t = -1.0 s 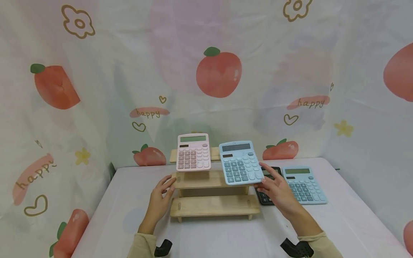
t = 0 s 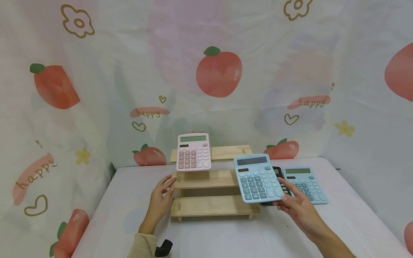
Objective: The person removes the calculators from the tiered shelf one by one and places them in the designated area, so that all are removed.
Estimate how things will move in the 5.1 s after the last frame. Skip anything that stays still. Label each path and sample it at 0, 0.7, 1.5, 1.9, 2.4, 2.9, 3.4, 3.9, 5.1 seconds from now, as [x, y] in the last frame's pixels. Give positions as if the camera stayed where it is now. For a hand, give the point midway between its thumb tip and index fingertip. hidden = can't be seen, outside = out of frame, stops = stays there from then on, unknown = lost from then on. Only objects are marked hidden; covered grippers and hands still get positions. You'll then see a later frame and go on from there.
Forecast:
light blue calculator: [258, 178] [266, 188] [280, 197] [285, 202] [289, 210] [288, 218] [287, 218] [287, 219] hidden
right hand: [286, 185] [294, 195] [310, 206] [314, 210] [316, 216] [319, 226] stops

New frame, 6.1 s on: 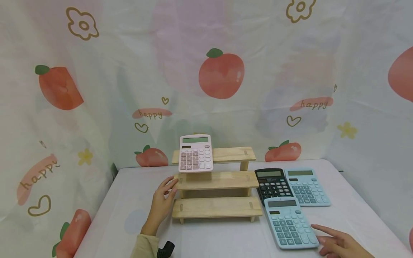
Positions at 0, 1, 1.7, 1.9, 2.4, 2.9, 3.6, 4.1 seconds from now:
right hand: [321, 230] [322, 218] [306, 203] [304, 200] [291, 191] [276, 184] [257, 178] [246, 174]

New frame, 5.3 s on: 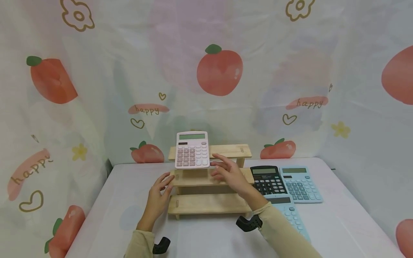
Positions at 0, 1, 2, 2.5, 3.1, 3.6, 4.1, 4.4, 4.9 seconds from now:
pink calculator: [192, 150] [192, 149] [195, 151] [199, 154] [207, 160] [214, 165] [222, 170] [229, 172] [239, 174]
right hand: [221, 161] [215, 157] [218, 158] [222, 162] [231, 168] [239, 172] [247, 177] [254, 179] [266, 182]

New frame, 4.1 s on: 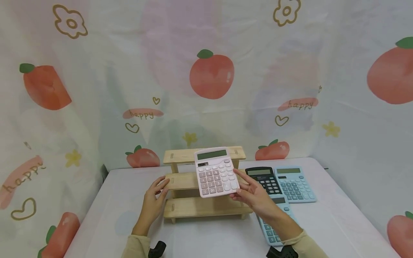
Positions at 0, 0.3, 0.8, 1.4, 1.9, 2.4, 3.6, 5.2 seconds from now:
pink calculator: [217, 172] [223, 173] [234, 176] [247, 180] [259, 183] [271, 187] [292, 198] [317, 209]
right hand: [241, 178] [248, 180] [260, 183] [273, 187] [285, 190] [298, 194] [322, 205] [347, 217]

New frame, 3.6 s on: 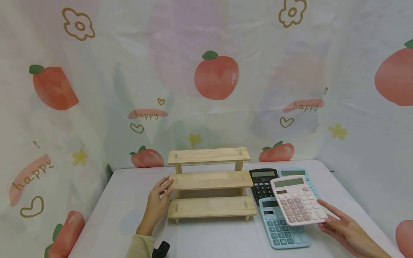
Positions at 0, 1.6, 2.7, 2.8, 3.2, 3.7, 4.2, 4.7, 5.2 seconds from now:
pink calculator: [297, 201] [323, 212] [321, 218] stops
right hand: [328, 208] [354, 221] [347, 223] unknown

